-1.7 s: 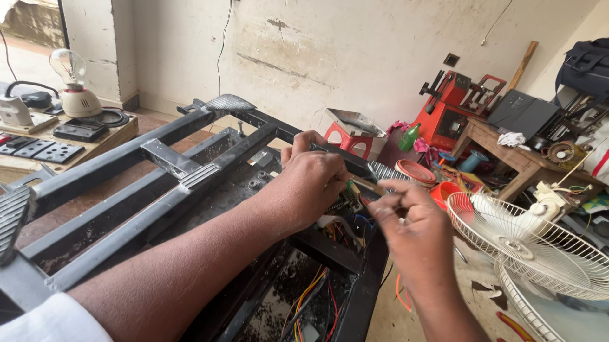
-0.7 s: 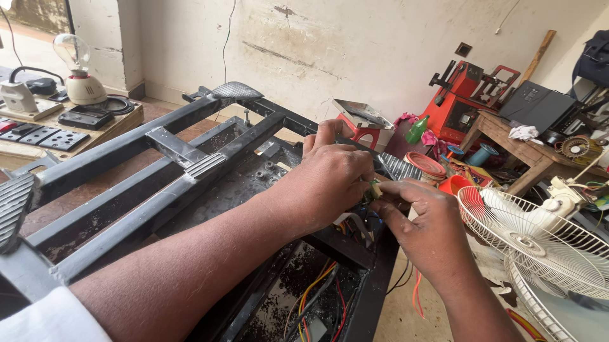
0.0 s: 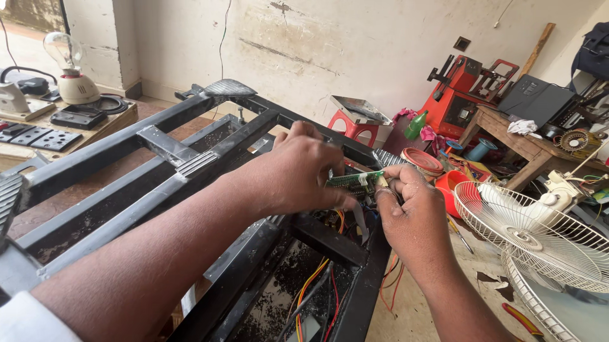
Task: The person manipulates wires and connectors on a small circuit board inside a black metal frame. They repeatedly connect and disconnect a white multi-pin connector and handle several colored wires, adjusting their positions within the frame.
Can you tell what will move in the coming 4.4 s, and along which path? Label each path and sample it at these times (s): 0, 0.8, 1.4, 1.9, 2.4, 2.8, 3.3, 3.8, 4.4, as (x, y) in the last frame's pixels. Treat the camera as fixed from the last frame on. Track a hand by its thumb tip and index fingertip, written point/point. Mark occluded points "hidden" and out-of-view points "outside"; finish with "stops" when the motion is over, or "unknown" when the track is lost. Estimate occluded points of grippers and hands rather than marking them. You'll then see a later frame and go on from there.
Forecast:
small green circuit board: (353, 181) (346, 171) (347, 174) (349, 174) (348, 179) (346, 179) (343, 176) (351, 181) (344, 176)
colored wires with white connector: (394, 266) (394, 228) (394, 229) (395, 229) (399, 228) (400, 231) (395, 231) (386, 239) (386, 239)
left hand: (342, 210)/(328, 182) (330, 188)/(320, 174) (334, 192)/(329, 173) (334, 191)/(335, 170) (338, 195)/(342, 165) (331, 195)/(324, 182) (324, 189)/(327, 176) (330, 200)/(331, 184) (325, 188)/(329, 165)
right hand: (380, 188)/(380, 176) (393, 193)/(394, 174) (391, 192)/(392, 182) (394, 198)/(394, 188) (393, 198)/(394, 189) (393, 203)/(396, 188) (390, 205)/(392, 193) (390, 212)/(398, 189) (386, 212)/(383, 192)

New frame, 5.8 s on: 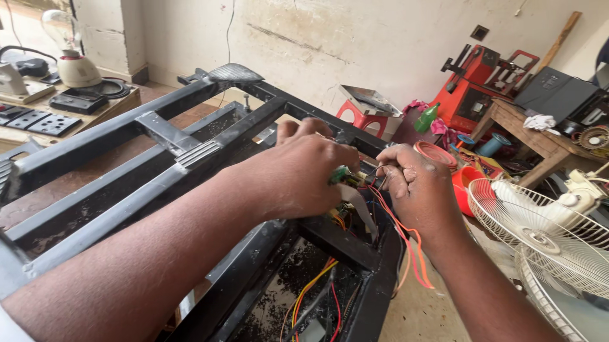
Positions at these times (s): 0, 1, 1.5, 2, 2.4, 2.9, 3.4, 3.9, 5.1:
small green circuit board: (344, 176) (359, 168) (358, 170) (353, 170) (354, 169) (361, 174) (354, 168) stops
colored wires with white connector: (398, 224) (404, 263) (402, 270) (404, 271) (404, 270) (402, 268) (401, 268) (400, 268) (400, 230)
left hand: (341, 199)/(355, 171) (341, 178)/(355, 143) (338, 185)/(369, 157) (336, 188)/(372, 160) (338, 188)/(372, 161) (333, 184)/(375, 168) (334, 180)/(351, 150) (265, 143)/(288, 112) (344, 183)/(336, 159)
right hand: (392, 168)/(383, 158) (362, 194)/(364, 157) (368, 191)/(376, 167) (369, 191)/(373, 174) (370, 191)/(374, 175) (370, 189)/(389, 165) (370, 190)/(376, 173) (372, 190)/(372, 173) (406, 190)/(410, 175)

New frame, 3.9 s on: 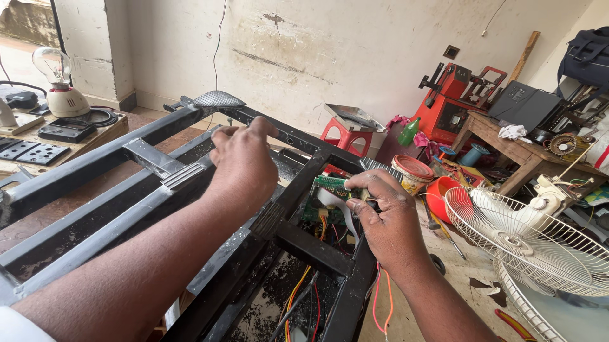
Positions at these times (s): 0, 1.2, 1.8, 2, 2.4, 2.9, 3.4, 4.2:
colored wires with white connector: (381, 276) (379, 239) (382, 241) (389, 231) (405, 231) (396, 236) stops
left hand: (248, 163)/(270, 133) (324, 197)/(316, 175) stops
right hand: (350, 203)/(349, 187) (382, 201)/(385, 187) (420, 272)/(414, 278) (437, 249)/(440, 256) (477, 237)/(478, 236) (452, 266)/(455, 247) (473, 265)/(474, 255) (408, 295)/(397, 292)

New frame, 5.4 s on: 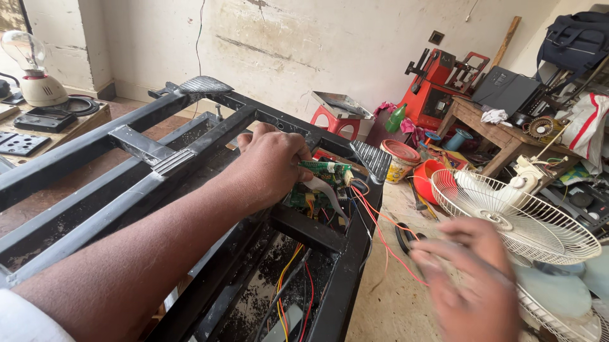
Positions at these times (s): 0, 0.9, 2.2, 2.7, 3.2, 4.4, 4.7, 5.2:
colored wires with white connector: (381, 222) (378, 213) (377, 197) (370, 208) (379, 208) (367, 206) (365, 206) (371, 209)
left hand: (315, 180)/(306, 158) (315, 181)/(307, 159) (314, 178)/(304, 166) (314, 177)/(304, 164) (315, 179)/(304, 165) (364, 208)/(383, 145) (341, 171)/(355, 170) (317, 137)/(305, 158)
right hand: (425, 259)/(424, 247) (391, 248)/(391, 248) (438, 191)/(428, 174) (387, 261)/(387, 233) (413, 231)/(414, 224) (395, 201)/(386, 199) (401, 197)/(411, 154) (398, 261)/(392, 253)

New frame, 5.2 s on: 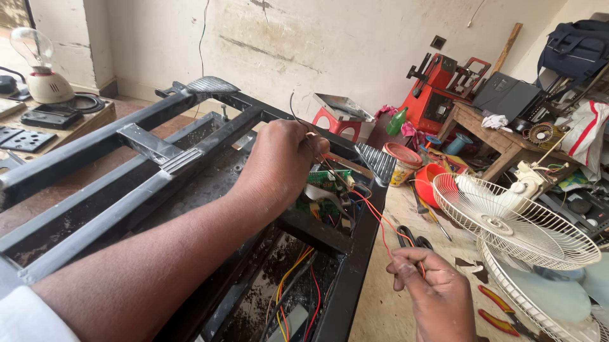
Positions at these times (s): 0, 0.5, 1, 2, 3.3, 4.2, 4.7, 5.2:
left hand: (323, 139)/(310, 159) (324, 136)/(317, 164) (328, 137)/(318, 171) (339, 148)/(315, 173) (328, 137)/(314, 172) (327, 136)/(314, 171) (329, 136)/(313, 167) (329, 134)/(317, 166)
right hand: (400, 263)/(394, 256) (392, 303)/(421, 283) (368, 295)/(395, 282) (365, 296)/(384, 289) (365, 297)/(382, 290) (374, 303)/(387, 290) (421, 300)/(426, 295) (432, 298)/(432, 291)

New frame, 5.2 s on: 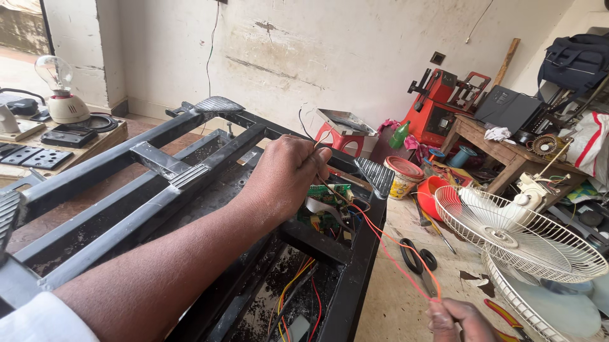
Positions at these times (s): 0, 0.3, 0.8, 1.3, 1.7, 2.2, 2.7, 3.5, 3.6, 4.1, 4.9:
small green circuit board: (329, 191) (329, 191) (329, 191) (333, 194) (335, 197) (337, 199) (348, 196) (355, 202) (358, 217) (361, 219) (350, 203)
colored wires with white connector: (371, 224) (373, 225) (371, 221) (361, 211) (363, 214) (373, 218) (380, 244) (364, 244) (377, 254) (379, 258) hidden
left hand: (329, 149)/(318, 180) (324, 149)/(315, 178) (340, 163)/(317, 183) (354, 185)/(351, 181) (361, 196)/(354, 187) (339, 209)/(320, 185) (343, 212)/(350, 187) (350, 223)/(351, 196) (357, 247)/(363, 214) (354, 246)/(365, 215) (368, 232)/(324, 190)
right hand: (438, 312)/(438, 306) (448, 309)/(445, 309) (503, 274)/(540, 251) (358, 181)/(359, 161) (366, 191)/(365, 175) (426, 182)/(425, 178) (397, 223)/(397, 211) (370, 214)/(368, 209) (382, 228)/(381, 222) (387, 234)/(382, 228) (363, 190)/(352, 187)

